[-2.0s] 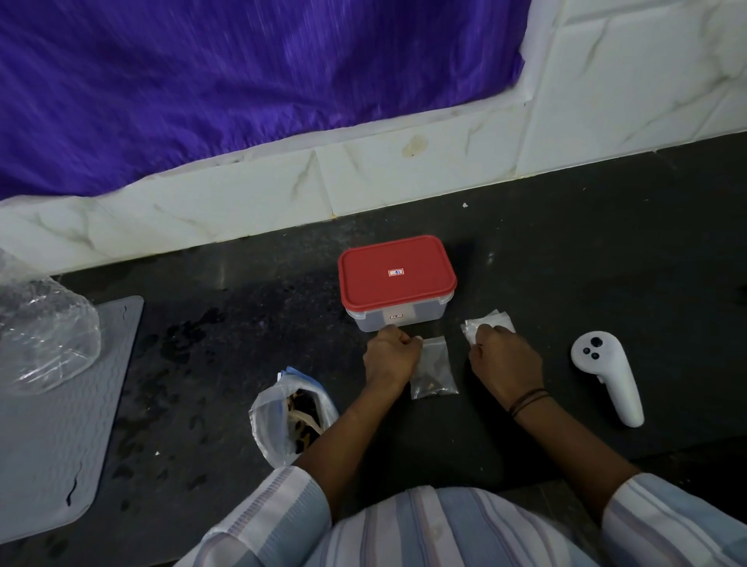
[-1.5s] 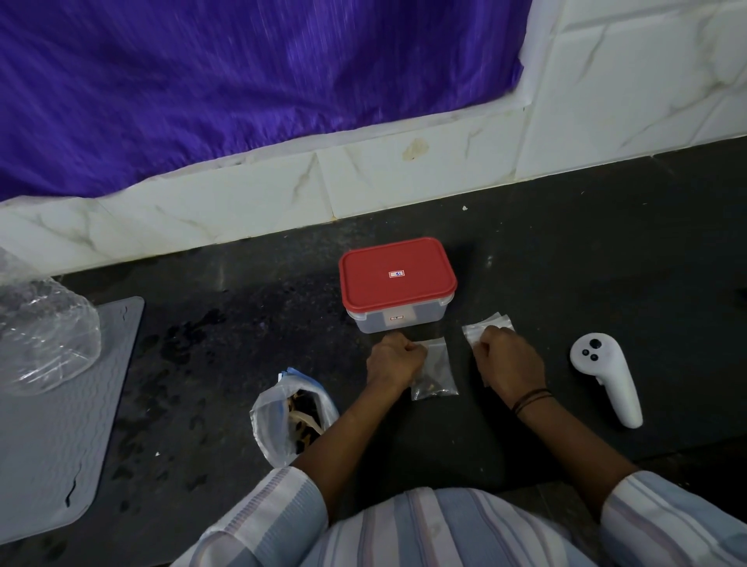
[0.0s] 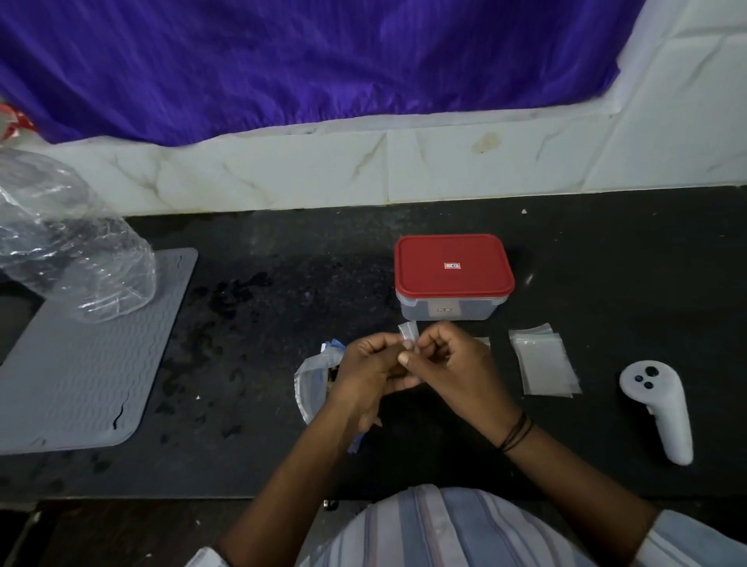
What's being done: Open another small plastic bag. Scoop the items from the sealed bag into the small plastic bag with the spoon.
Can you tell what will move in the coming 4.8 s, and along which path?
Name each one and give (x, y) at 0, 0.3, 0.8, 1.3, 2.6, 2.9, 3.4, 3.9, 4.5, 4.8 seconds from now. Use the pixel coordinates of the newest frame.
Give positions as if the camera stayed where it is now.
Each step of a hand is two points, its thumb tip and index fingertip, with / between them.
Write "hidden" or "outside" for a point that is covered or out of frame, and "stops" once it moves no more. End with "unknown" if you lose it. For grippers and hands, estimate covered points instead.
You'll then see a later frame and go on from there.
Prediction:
small clear zip bag: (409, 339) (382, 345) (378, 357) (358, 358) (294, 387) (288, 384) (284, 379) (285, 380) (303, 376) (324, 381)
small wooden spoon: (365, 408) (365, 408) (365, 408) (365, 408) (341, 404) (350, 397) (356, 399) (358, 392) (362, 363) (338, 389)
white and blue plastic pouch of dark pieces: (320, 386) (320, 386) (320, 386) (320, 386) (331, 399) (330, 400) (334, 396) (333, 394) (321, 405) (321, 405)
left hand: (412, 344)/(419, 348) (387, 341)/(392, 351) (365, 349)/(370, 345) (370, 386)/(362, 328) (317, 383)/(295, 386) (315, 387)/(303, 379) (320, 387)/(316, 377) (319, 379)/(305, 374) (328, 374)/(305, 363) (340, 383)/(326, 372)
right hand: (403, 355)/(417, 350) (383, 358)/(392, 354) (388, 357)/(374, 356) (371, 348)/(382, 367) (361, 422)/(355, 407) (371, 411)/(364, 408) (377, 402)/(362, 401) (392, 393)/(374, 392) (422, 358)/(394, 359) (375, 386)/(350, 380)

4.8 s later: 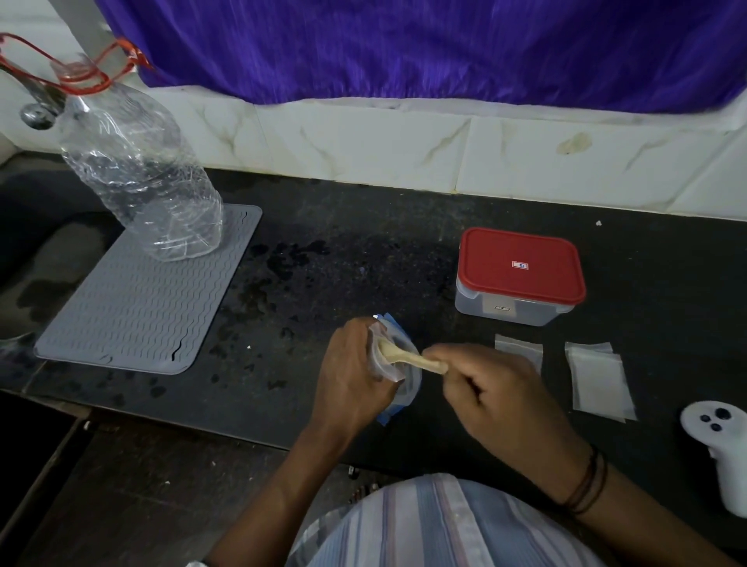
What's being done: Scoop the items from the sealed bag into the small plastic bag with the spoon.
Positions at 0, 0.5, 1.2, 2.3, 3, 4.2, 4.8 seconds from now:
small clear zip bag: (383, 353) (348, 343) (334, 344) (338, 344) (338, 346) (376, 350) (334, 341)
small wooden spoon: (417, 360) (430, 346) (399, 357) (407, 359) (412, 366) (395, 361) (410, 363)
white and blue plastic pouch of dark pieces: (399, 375) (399, 375) (382, 369) (387, 366) (388, 371) (384, 378) (384, 378)
left hand: (397, 358)/(385, 345) (372, 347)/(346, 339) (363, 356)/(358, 349) (368, 363)/(375, 351) (363, 361)/(355, 351) (390, 357)/(371, 341) (362, 345)/(339, 339)
right hand: (444, 366)/(419, 356) (468, 341)/(458, 338) (412, 388)/(413, 380) (419, 357)/(413, 363) (441, 368)/(425, 371) (418, 369)/(405, 366) (426, 367)/(421, 369)

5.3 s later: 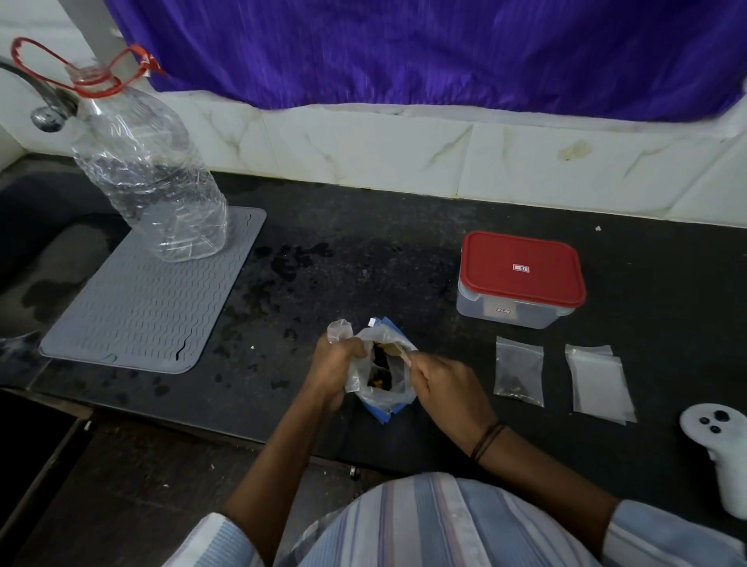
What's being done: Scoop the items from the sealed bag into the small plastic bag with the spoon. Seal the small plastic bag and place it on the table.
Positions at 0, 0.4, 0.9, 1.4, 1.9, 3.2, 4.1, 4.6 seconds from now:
small clear zip bag: (338, 333) (342, 332) (347, 330) (357, 335) (388, 347) (386, 337) (507, 362) (522, 372)
small wooden spoon: (403, 354) (406, 353) (419, 358) (439, 345) (405, 352) (413, 375) stops
left hand: (367, 352)/(361, 342) (372, 351)/(366, 343) (378, 341)/(362, 333) (377, 341)/(358, 333) (399, 352)/(383, 343) (427, 348)/(372, 322) (493, 332)/(500, 350) (502, 345)/(497, 356)
right hand: (411, 369)/(412, 370) (422, 355)/(409, 355) (447, 359)/(432, 361) (482, 347)/(464, 350) (426, 364)/(414, 358) (394, 373)/(412, 328) (528, 336)/(516, 344) (535, 356)/(539, 363)

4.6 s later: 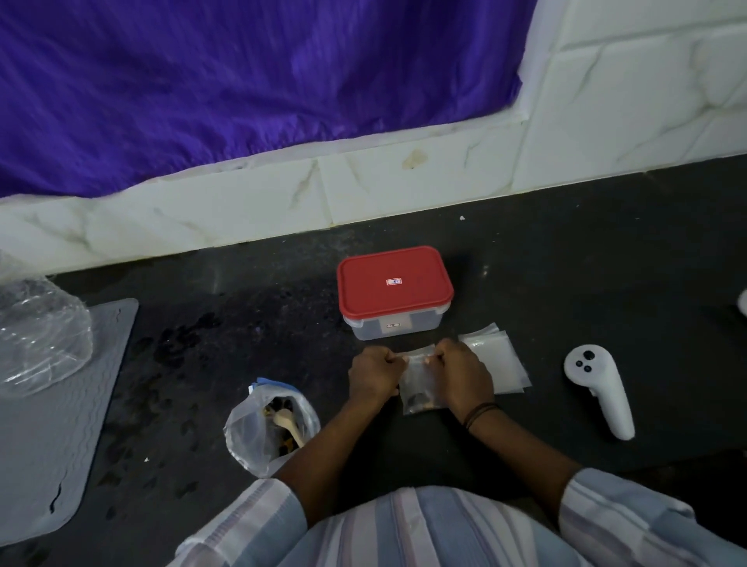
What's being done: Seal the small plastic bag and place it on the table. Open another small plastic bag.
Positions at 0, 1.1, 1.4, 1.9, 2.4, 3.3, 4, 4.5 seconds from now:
small clear zip bag: (496, 362) (496, 362) (474, 353) (390, 372) (342, 373) (315, 387) (302, 398) (279, 418)
left hand: (401, 358)/(400, 370) (426, 368)/(423, 373) (428, 367)/(424, 374) (378, 362)/(391, 365) (337, 379)/(346, 377) (299, 395)/(292, 383) (295, 408)/(300, 377) (306, 422)/(292, 391)
right hand: (432, 357)/(437, 363) (476, 361)/(478, 367) (484, 355)/(486, 364) (398, 404)/(398, 401) (343, 395)/(349, 387) (330, 382)/(334, 385) (311, 396)/(306, 402) (272, 419)/(277, 435)

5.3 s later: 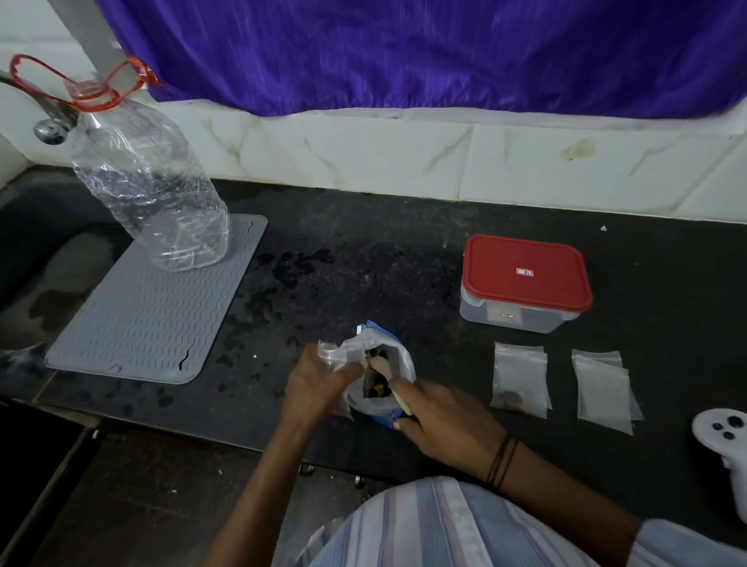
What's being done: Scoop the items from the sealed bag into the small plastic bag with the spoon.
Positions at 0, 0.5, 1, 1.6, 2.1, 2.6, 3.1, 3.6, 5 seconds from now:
small clear zip bag: (336, 364) (341, 353) (338, 376) (336, 368) (342, 367) (349, 357) (383, 361) (332, 356) (336, 363)
small wooden spoon: (392, 382) (411, 367) (397, 377) (413, 372) (419, 372) (434, 345) (403, 366) (414, 347) (423, 367)
left hand: (363, 365)/(341, 356) (372, 358)/(340, 346) (375, 378)/(356, 372) (369, 379)/(361, 360) (371, 378)/(353, 358) (376, 359)/(347, 345) (399, 370)/(379, 353) (360, 357)/(334, 347) (373, 373)/(361, 356)
right hand: (390, 414)/(387, 380) (424, 362)/(426, 368) (409, 380)/(405, 376) (421, 369)/(422, 378) (442, 368)/(434, 374) (472, 344)/(459, 349) (421, 363)/(414, 368) (436, 344)/(423, 344) (442, 362)/(430, 366)

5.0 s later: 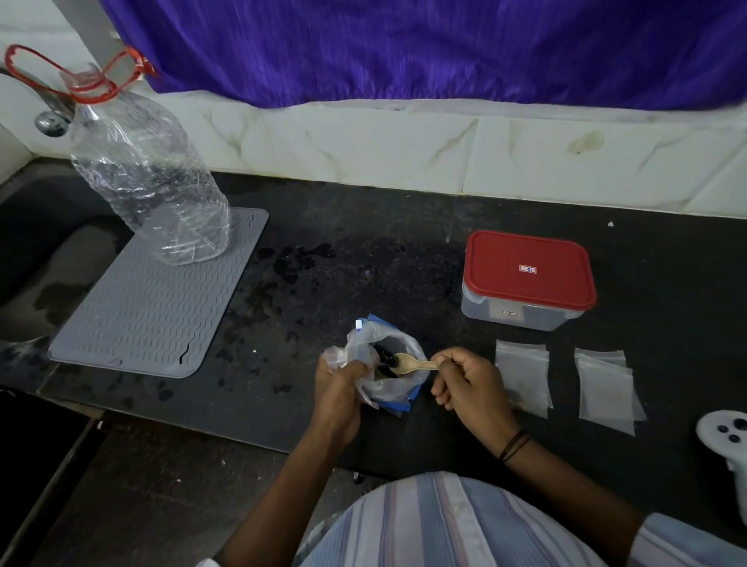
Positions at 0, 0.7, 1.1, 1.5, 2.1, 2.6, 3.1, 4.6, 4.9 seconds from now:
small clear zip bag: (335, 359) (350, 352) (378, 364) (329, 353) (335, 360) (335, 364) (336, 363) (355, 355) (343, 357)
small wooden spoon: (421, 365) (428, 343) (391, 373) (410, 348) (406, 367) (420, 370) (423, 367) (399, 342) (397, 364)
left hand: (372, 370)/(360, 353) (369, 358)/(347, 337) (395, 370)/(372, 347) (351, 355)/(330, 344) (368, 370)/(358, 353) (370, 377)/(366, 358) (369, 375)/(350, 358) (383, 364)/(355, 343) (378, 356)/(344, 345)
right hand: (442, 360)/(429, 364) (468, 338)/(449, 343) (410, 378)/(397, 377) (430, 346)/(419, 349) (414, 359)/(417, 367) (440, 364)/(428, 370) (444, 362)/(433, 366) (439, 367)/(421, 350) (423, 387)/(410, 379)

